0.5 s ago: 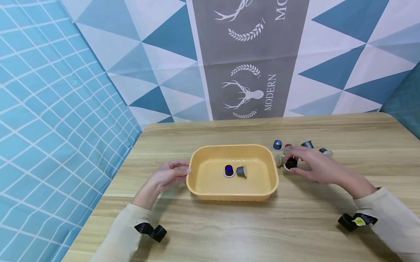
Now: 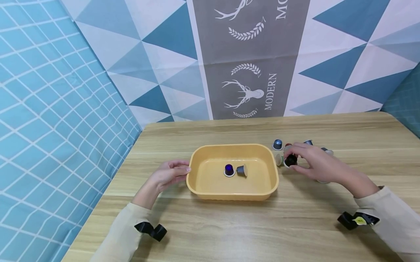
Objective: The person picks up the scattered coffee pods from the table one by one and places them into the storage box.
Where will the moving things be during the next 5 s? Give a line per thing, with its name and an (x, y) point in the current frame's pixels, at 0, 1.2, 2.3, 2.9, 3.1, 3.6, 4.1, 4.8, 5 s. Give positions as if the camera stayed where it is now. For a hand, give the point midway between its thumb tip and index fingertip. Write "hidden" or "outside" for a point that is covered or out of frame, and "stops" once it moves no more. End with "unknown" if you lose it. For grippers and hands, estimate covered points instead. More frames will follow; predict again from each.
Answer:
black coffee pod: (291, 161) (281, 155) (267, 151) (255, 149) (252, 149) (243, 150) (236, 152) (234, 157) (234, 159)
right hand: (286, 164) (274, 159) (262, 155) (250, 153) (247, 153) (238, 154) (232, 156) (232, 160) (233, 161)

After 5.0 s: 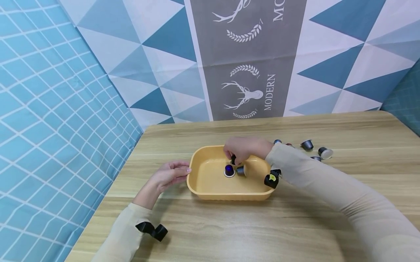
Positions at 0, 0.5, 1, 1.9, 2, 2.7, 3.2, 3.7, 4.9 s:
right hand: (233, 161) (233, 161) (231, 162) (237, 155) (239, 154) (254, 153) (263, 152) (272, 152) (308, 166)

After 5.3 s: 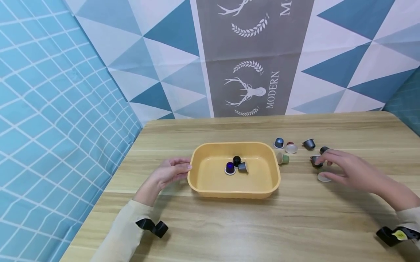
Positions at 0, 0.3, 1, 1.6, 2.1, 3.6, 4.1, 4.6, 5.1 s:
olive coffee pod with silver lid: (324, 176) (324, 176) (324, 176) (316, 176) (309, 173) (301, 169) (297, 162) (286, 158) (275, 153)
right hand: (318, 172) (320, 175) (320, 177) (311, 177) (303, 174) (296, 171) (293, 164) (281, 160) (270, 156)

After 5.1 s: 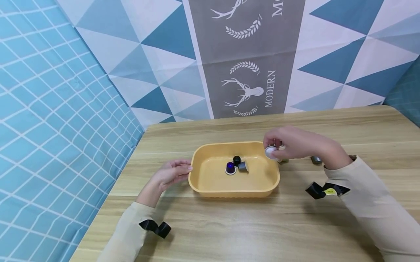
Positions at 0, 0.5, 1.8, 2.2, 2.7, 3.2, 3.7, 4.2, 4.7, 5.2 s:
olive coffee pod with silver lid: (272, 151) (258, 149) (225, 153) (222, 157) (223, 163) (223, 167) stops
right hand: (267, 154) (253, 151) (220, 154) (217, 158) (218, 163) (219, 167) (223, 161) (232, 157) (243, 158) (260, 154)

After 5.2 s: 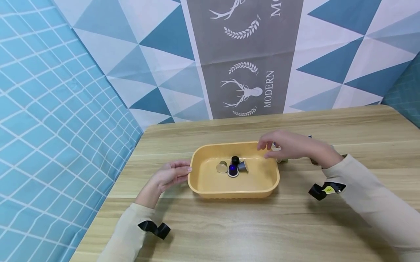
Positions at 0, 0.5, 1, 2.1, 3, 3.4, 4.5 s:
light green coffee pod: (282, 159) (282, 159) (282, 159) (281, 157) (282, 158) (283, 157) (281, 146)
right hand: (260, 155) (274, 154) (278, 156) (277, 160) (279, 161) (279, 161) (276, 147)

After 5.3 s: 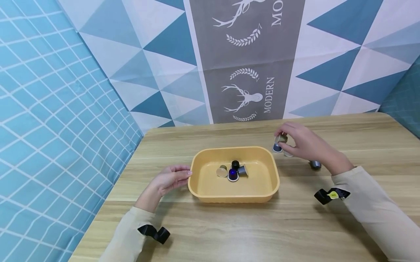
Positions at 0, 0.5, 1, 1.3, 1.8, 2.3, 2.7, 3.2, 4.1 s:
light green coffee pod: (282, 139) (274, 136) (264, 138) (258, 139) (249, 142) (241, 147) (234, 152) (227, 156) (219, 172)
right hand: (275, 141) (268, 140) (258, 141) (252, 142) (242, 145) (235, 151) (228, 156) (222, 161) (216, 176)

